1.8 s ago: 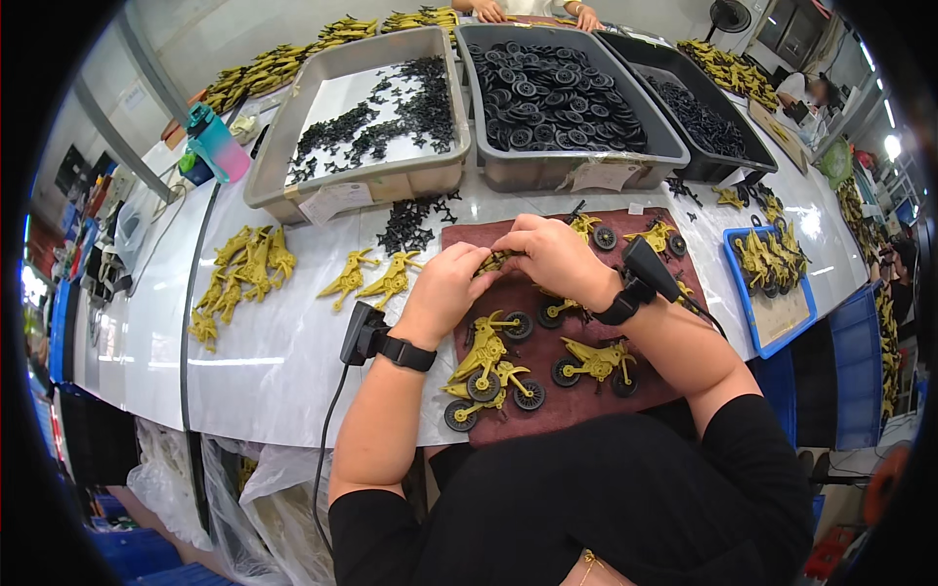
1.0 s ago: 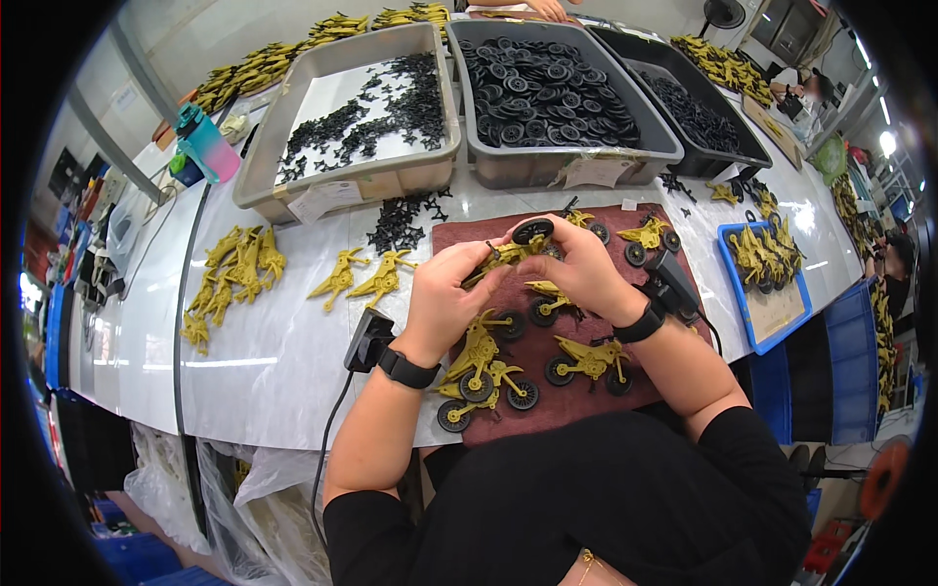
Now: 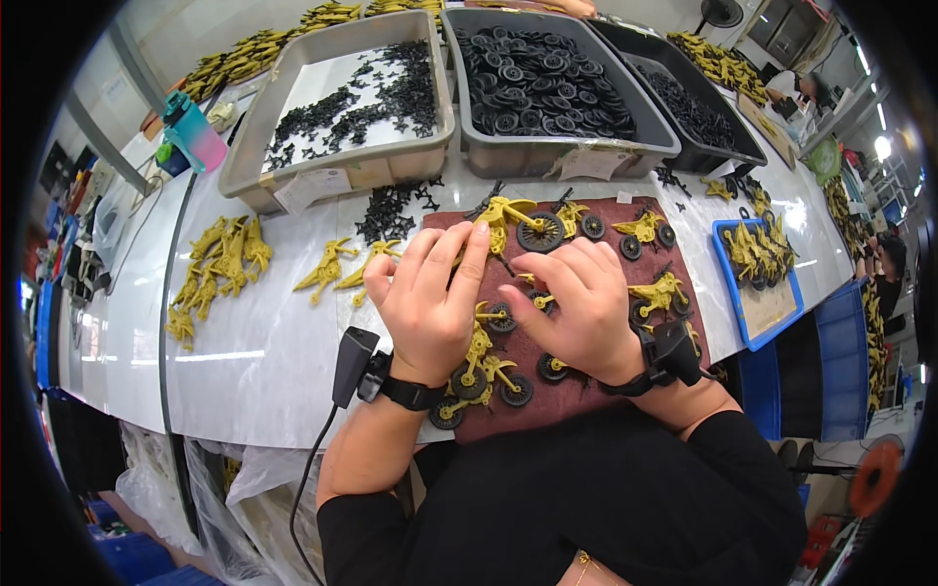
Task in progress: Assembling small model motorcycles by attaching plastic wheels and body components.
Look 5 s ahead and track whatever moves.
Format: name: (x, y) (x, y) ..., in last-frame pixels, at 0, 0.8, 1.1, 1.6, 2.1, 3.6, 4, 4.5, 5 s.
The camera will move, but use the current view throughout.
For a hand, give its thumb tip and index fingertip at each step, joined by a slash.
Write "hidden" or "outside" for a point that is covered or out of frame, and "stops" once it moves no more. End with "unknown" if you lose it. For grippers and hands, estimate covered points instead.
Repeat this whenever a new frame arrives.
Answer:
yellow toy motorcycle: (498, 230) (531, 241) (517, 233) (514, 230) (525, 237) (535, 289) (529, 266) (527, 272) (470, 290)
left hand: (470, 265)/(477, 229) (492, 278)/(504, 250) (495, 279)/(506, 242) (493, 283)/(512, 246) (498, 290)/(517, 249) (527, 327)/(518, 253) (481, 258)/(475, 224) (506, 293)/(503, 254) (350, 242)/(334, 230)
right hand: (515, 289)/(524, 267) (512, 285)/(525, 292) (526, 282)/(534, 278) (526, 287)/(535, 281) (526, 287)/(546, 297) (557, 293)/(548, 273) (570, 263)/(557, 228) (552, 282)/(546, 248) (479, 275)/(496, 246)

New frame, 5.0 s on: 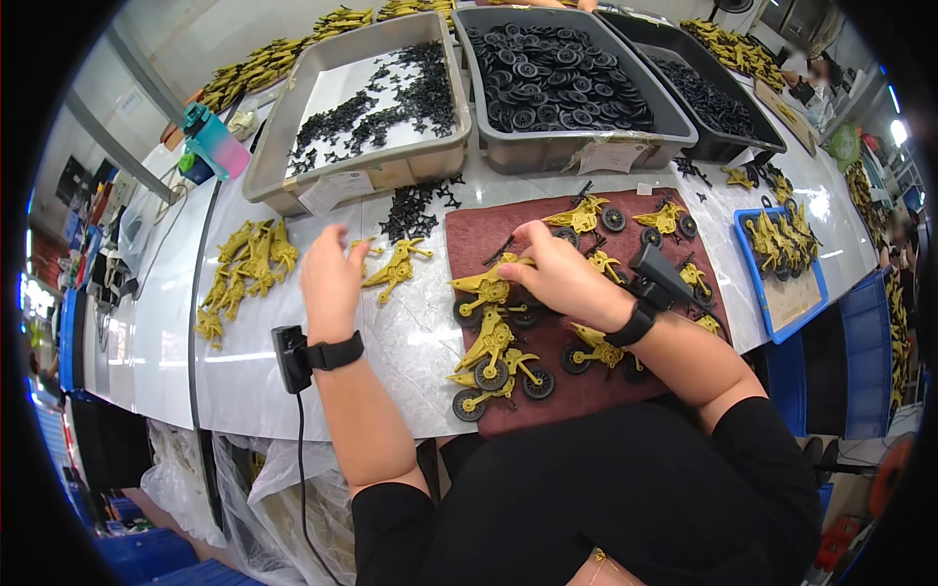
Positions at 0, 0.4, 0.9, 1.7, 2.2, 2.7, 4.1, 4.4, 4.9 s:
yellow toy motorcycle: (580, 217) (580, 217) (610, 204) (602, 210) (600, 210) (596, 209) (641, 271) (666, 312) (624, 281)
yellow plastic body half: (359, 255) (352, 247) (599, 209) (600, 210) (600, 209) (597, 208) hidden hidden hidden
left hand: (375, 240)/(359, 230) (357, 270)/(331, 263) (567, 227)/(563, 198) (570, 237)/(563, 225) (565, 232)/(569, 213) (570, 234)/(567, 220) (590, 301)/(586, 266) (611, 339)/(613, 312) (563, 317)/(586, 285)
right hand: (502, 269)/(518, 241) (554, 218)/(562, 187) (586, 207)/(589, 185) (591, 206)/(594, 196) (592, 209)/(595, 201) (593, 207)/(596, 197) (607, 296)/(622, 226) (627, 348)/(630, 291) (621, 295)/(609, 241)

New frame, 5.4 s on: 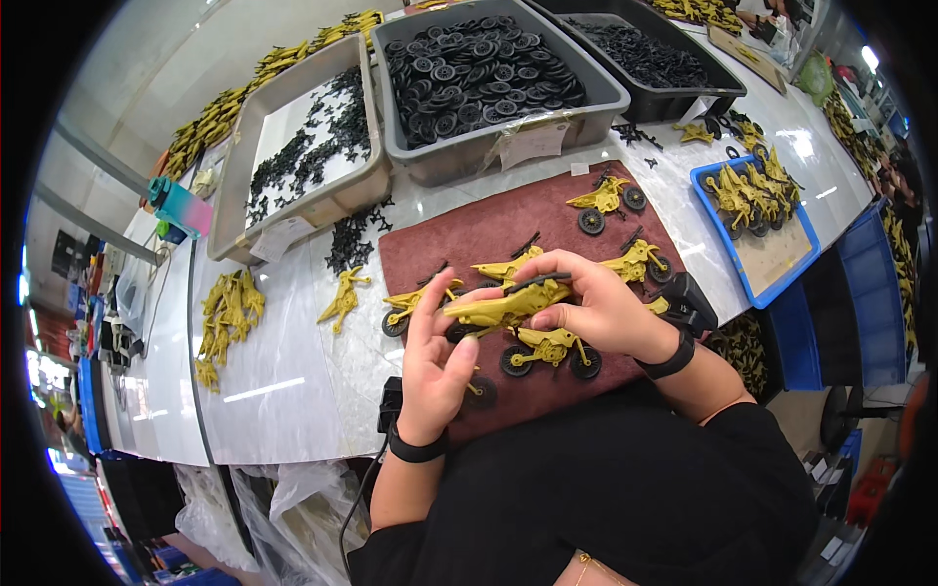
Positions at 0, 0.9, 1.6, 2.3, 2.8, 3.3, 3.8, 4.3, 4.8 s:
yellow toy motorcycle: (509, 305) (529, 329) (539, 326) stops
yellow plastic body half: (343, 299) (343, 299) (343, 299) (346, 293) (347, 322) (577, 175) (602, 195) (607, 196) hidden
left hand: (479, 343)/(443, 269) (507, 329)/(496, 287) (531, 353)/(533, 306) (343, 317)/(333, 295) (347, 347)/(334, 323) (551, 204)/(545, 168) (585, 215)/(581, 197) (589, 221)/(583, 206) (584, 217)/(576, 199)
right hand: (530, 318)/(516, 277) (533, 323)/(536, 282) (592, 230)/(586, 200) (598, 238)/(594, 209) (612, 226)/(608, 204) (618, 140)/(611, 136) (598, 182)/(606, 179) (599, 189)/(611, 190) (610, 196)/(602, 149)

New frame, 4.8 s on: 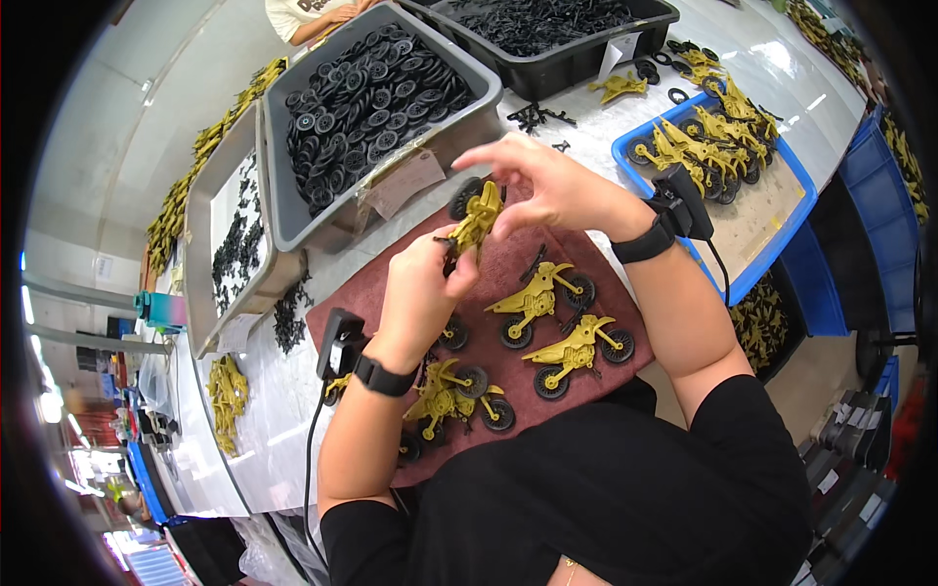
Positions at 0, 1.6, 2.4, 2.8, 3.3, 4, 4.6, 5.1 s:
yellow toy motorcycle: (475, 220) (416, 276) (422, 309) (510, 234) (533, 302) (593, 271) (589, 290) (802, 208)
yellow toy motorcycle: (536, 294) (536, 294) (536, 294) (536, 294) (536, 311) (591, 277) (584, 294) (778, 197)
yellow toy motorcycle: (577, 346) (577, 346) (577, 346) (577, 346) (590, 334) (598, 365) (568, 293) (763, 191)
left hand: (471, 252)/(463, 231) (420, 316)/(415, 284) (419, 333)/(391, 291) (460, 355)/(433, 316) (574, 370)/(566, 333) (569, 383)/(591, 334) (550, 319)/(566, 290) (488, 371)/(515, 350)
right hand: (488, 225)/(467, 169) (444, 273)/(426, 250) (461, 289)/(428, 275) (542, 193)/(522, 196) (530, 309)/(531, 267) (584, 262)/(581, 244) (566, 322)/(579, 269) (758, 208)/(757, 175)

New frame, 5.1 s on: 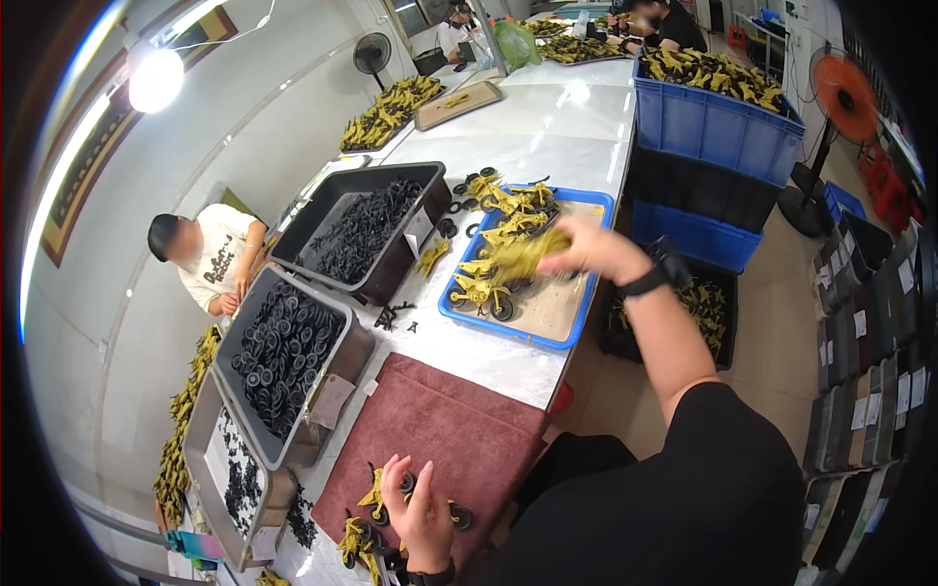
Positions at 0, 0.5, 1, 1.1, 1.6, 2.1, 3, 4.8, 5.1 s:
yellow toy motorcycle: hidden hidden hidden hidden hidden hidden (421, 512) (477, 304) (568, 222)
yellow toy motorcycle: (528, 255) (581, 190) (578, 192) (577, 195) stops
yellow toy motorcycle: (380, 489) (380, 489) (380, 489) (380, 489) (380, 489) (380, 489) (380, 489) (485, 290) (573, 212)
yellow toy motorcycle: hidden hidden hidden hidden hidden hidden (446, 519) (477, 312) (565, 231)
yellow toy motorcycle: (523, 259) (577, 194) (574, 196) (573, 198) (567, 205) (562, 209) (562, 209) (562, 209) hidden
yellow toy motorcycle: (517, 264) (573, 197) (570, 199) (569, 201) (566, 208) (562, 213) (562, 213) (562, 213) hidden
left hand: (431, 491)/(430, 467) (424, 503)/(431, 482) (432, 504)/(438, 485) (433, 504)/(438, 487) (435, 504)/(439, 486) (441, 508)/(444, 486) (467, 540)/(408, 504) (434, 506)/(367, 475) (436, 510)/(410, 480)
right hand: (538, 270)/(535, 245) (579, 194)/(594, 171) (576, 188)/(586, 188) (577, 198)/(590, 193) (577, 186)/(591, 190) (573, 180)/(582, 167) (410, 486)/(408, 464) (500, 324)/(487, 287) (570, 225)/(582, 191)

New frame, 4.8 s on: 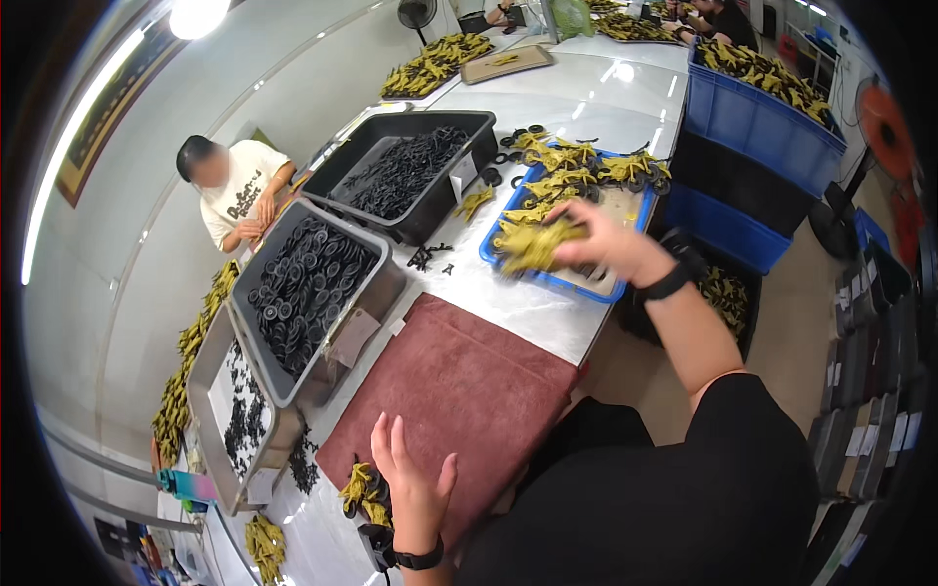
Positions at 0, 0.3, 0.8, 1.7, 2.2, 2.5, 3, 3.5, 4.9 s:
yellow toy motorcycle: (359, 483) (359, 483) (359, 483) (359, 483) (359, 483) (366, 476) (358, 485) (373, 489) (431, 493)
yellow toy motorcycle: (533, 243) (619, 185) (611, 205) stops
yellow toy motorcycle: (538, 234) (623, 177) (621, 186) (621, 182) hidden hidden hidden hidden hidden
yellow toy motorcycle: (528, 255) (613, 195) (605, 219) (600, 212) hidden hidden hidden hidden hidden
yellow toy motorcycle: (377, 511) (377, 511) (377, 511) (377, 511) (377, 511) (377, 511) (377, 511) (389, 509) (428, 507)
yellow toy motorcycle: (409, 531) (409, 531) (409, 531) (409, 531) (409, 531) (409, 531) (409, 531) (419, 522) (439, 512)
left hand: (452, 457)/(388, 416) (452, 462)/(431, 426) (455, 467)/(446, 439) (461, 477)/(453, 452) (385, 500)/(367, 480) (375, 497)/(355, 474) (371, 496)/(348, 477) (410, 501)/(359, 493) (450, 519)/(402, 485)
right hand: (548, 271)/(537, 234) (619, 190)/(633, 160) (614, 173)/(642, 150) (624, 225)/(605, 195) (631, 219)/(617, 169) (619, 224)/(613, 172) (462, 428)/(453, 420) (440, 525)/(433, 495) (422, 509)/(432, 474)

